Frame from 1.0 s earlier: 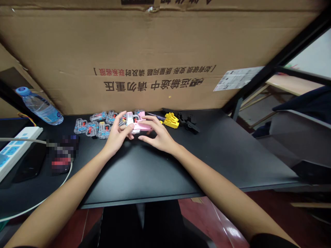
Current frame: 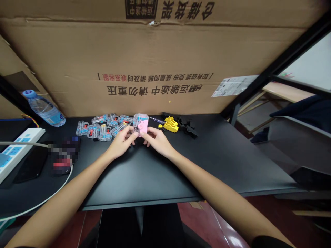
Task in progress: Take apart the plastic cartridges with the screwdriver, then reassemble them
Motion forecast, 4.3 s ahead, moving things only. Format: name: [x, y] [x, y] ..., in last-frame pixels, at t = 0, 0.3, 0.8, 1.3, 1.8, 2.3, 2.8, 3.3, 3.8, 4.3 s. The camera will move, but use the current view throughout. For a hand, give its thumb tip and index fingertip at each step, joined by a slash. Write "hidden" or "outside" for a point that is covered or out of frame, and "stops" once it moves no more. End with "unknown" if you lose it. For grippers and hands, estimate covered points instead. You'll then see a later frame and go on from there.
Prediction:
clear cartridge with pink cover: [141, 124] [145, 124] [140, 123] [137, 125] [139, 124] [138, 128] [155, 121] [149, 122] [144, 120] [144, 120]
left hand: [140, 133]/[137, 134] [139, 132]/[136, 135] [140, 133]/[137, 137] [140, 133]/[137, 135] [139, 132]/[139, 138] [140, 134]/[138, 143] [142, 140]/[141, 146] [143, 142]/[142, 147] [143, 143]/[142, 148] [142, 144]/[142, 149]
right hand: [138, 133]/[139, 134] [152, 119]/[152, 124] [145, 126]/[146, 131] [139, 133]/[140, 137] [143, 129]/[144, 121] [141, 131]/[142, 126] [157, 120]/[160, 118] [152, 122]/[153, 121] [149, 126]/[147, 123] [151, 127]/[146, 120]

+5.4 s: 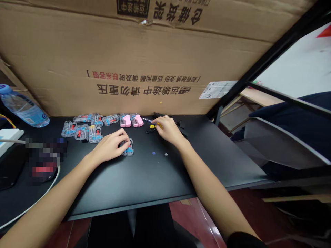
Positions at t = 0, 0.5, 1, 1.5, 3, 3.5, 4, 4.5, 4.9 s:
clear cartridge with blue and red insides: [127, 147] [127, 147] [127, 146] [128, 146] [128, 146] [126, 145] [126, 143] stops
yellow plastic cover: hidden [160, 126] [163, 129] [161, 127] [166, 135] [167, 136] [155, 144] [150, 145] [143, 148]
left hand: [129, 142]/[128, 145] [129, 141]/[128, 145] [129, 141]/[128, 144] [129, 141]/[128, 144] [130, 142]/[128, 145] [127, 140]/[126, 142] [126, 138]/[125, 140] [123, 135]/[126, 136] [127, 138]/[129, 139]
right hand: [157, 124]/[151, 124] [160, 127]/[161, 129] [162, 127]/[162, 123] [154, 131]/[156, 130] [156, 126]/[158, 130] [164, 131]/[167, 133] [148, 135]/[151, 139] [143, 146]/[144, 140] [144, 130]/[144, 132]

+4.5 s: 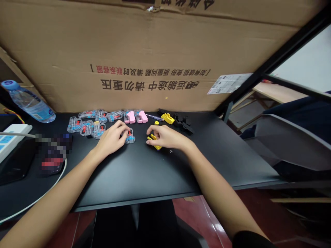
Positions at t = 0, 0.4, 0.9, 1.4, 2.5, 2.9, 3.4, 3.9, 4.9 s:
yellow plastic cover: [154, 142] [148, 144] stops
yellow plastic cover: [168, 118] [168, 118] [168, 118] [168, 118] [168, 120] [162, 129] [161, 131] [161, 130] hidden
small yellow disc: [157, 123] [157, 123] [158, 123] [163, 132] [154, 133] [154, 133] [154, 133] [151, 133] [143, 132]
left hand: [127, 131]/[130, 132] [131, 134]/[133, 136] [133, 137]/[134, 138] [132, 137]/[134, 138] [133, 137]/[134, 139] [133, 137]/[134, 138] [133, 137]/[135, 138] [135, 142]/[136, 139] [134, 138]/[135, 134]
right hand: [147, 143]/[149, 137] [148, 127]/[149, 128] [160, 120]/[158, 126] [164, 128]/[165, 134] [169, 120]/[171, 122] [165, 133]/[166, 134] [164, 132]/[164, 136] [156, 133]/[156, 132] [144, 134]/[145, 133]

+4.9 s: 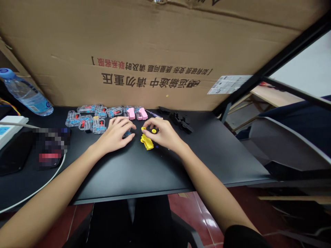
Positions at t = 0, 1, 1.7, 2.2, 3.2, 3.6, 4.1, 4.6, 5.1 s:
yellow plastic cover: [147, 141] [147, 136] [141, 128] [141, 129] [139, 128] [147, 118] [145, 123] [142, 132] [143, 133]
small yellow disc: [143, 129] [137, 139] [137, 139] [137, 139] [137, 139] [136, 139] [136, 139] hidden hidden
left hand: [133, 134]/[135, 131] [138, 139]/[141, 137] [138, 127]/[135, 124] [140, 129]/[138, 124] [135, 128]/[134, 120] [138, 139]/[138, 137] [138, 140]/[137, 139] [135, 128]/[139, 129] [136, 132]/[142, 131]
right hand: [144, 131]/[144, 130] [146, 139]/[142, 131] [138, 133]/[137, 121] [139, 132]/[136, 121] [135, 135]/[136, 128] [144, 122]/[144, 116] [142, 125]/[141, 121] [142, 128]/[136, 128] [142, 126]/[138, 130]

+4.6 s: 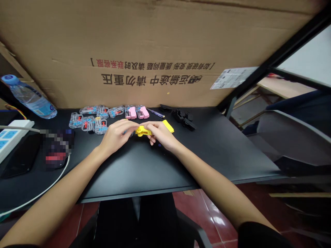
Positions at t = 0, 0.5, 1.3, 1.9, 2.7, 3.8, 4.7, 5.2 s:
clear cartridge with blue and red insides: hidden hidden [127, 132] [128, 130] [136, 133] [132, 123] stops
yellow plastic cover: [143, 131] [145, 132] [143, 134] [149, 118] [149, 121] [145, 125] [143, 129] [143, 130]
left hand: [136, 127]/[140, 128] [138, 131]/[144, 130] [139, 133]/[141, 130] [127, 126]/[132, 124] [137, 136]/[138, 132] [135, 124]/[133, 123] [138, 125]/[136, 125] [139, 126]/[137, 125]
right hand: [144, 127]/[138, 127] [143, 125]/[140, 130] [140, 127]/[141, 133] [149, 118]/[147, 119] [150, 121]/[151, 121] [140, 122]/[139, 128] [139, 125]/[140, 132] [139, 125]/[141, 133]

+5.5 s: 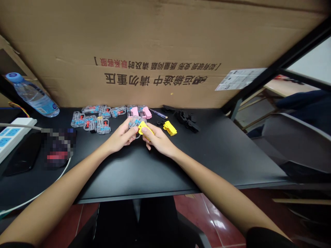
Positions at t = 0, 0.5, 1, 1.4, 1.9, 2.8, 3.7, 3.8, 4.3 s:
clear cartridge with blue and red insides: [137, 125] [140, 119] [134, 115] [136, 117] [135, 116] [137, 117] [138, 114] [142, 114] [143, 112]
yellow plastic cover: [146, 130] [150, 125] [144, 117] [143, 120] [145, 119] [143, 122] [145, 118] [154, 114] [155, 113]
right hand: [141, 128]/[143, 134] [146, 121]/[146, 127] [147, 121]/[148, 123] [144, 125]/[144, 124] [145, 122]/[147, 127] [141, 126]/[143, 128] [143, 125]/[144, 127] [155, 114]/[155, 121] [156, 113]/[157, 119]

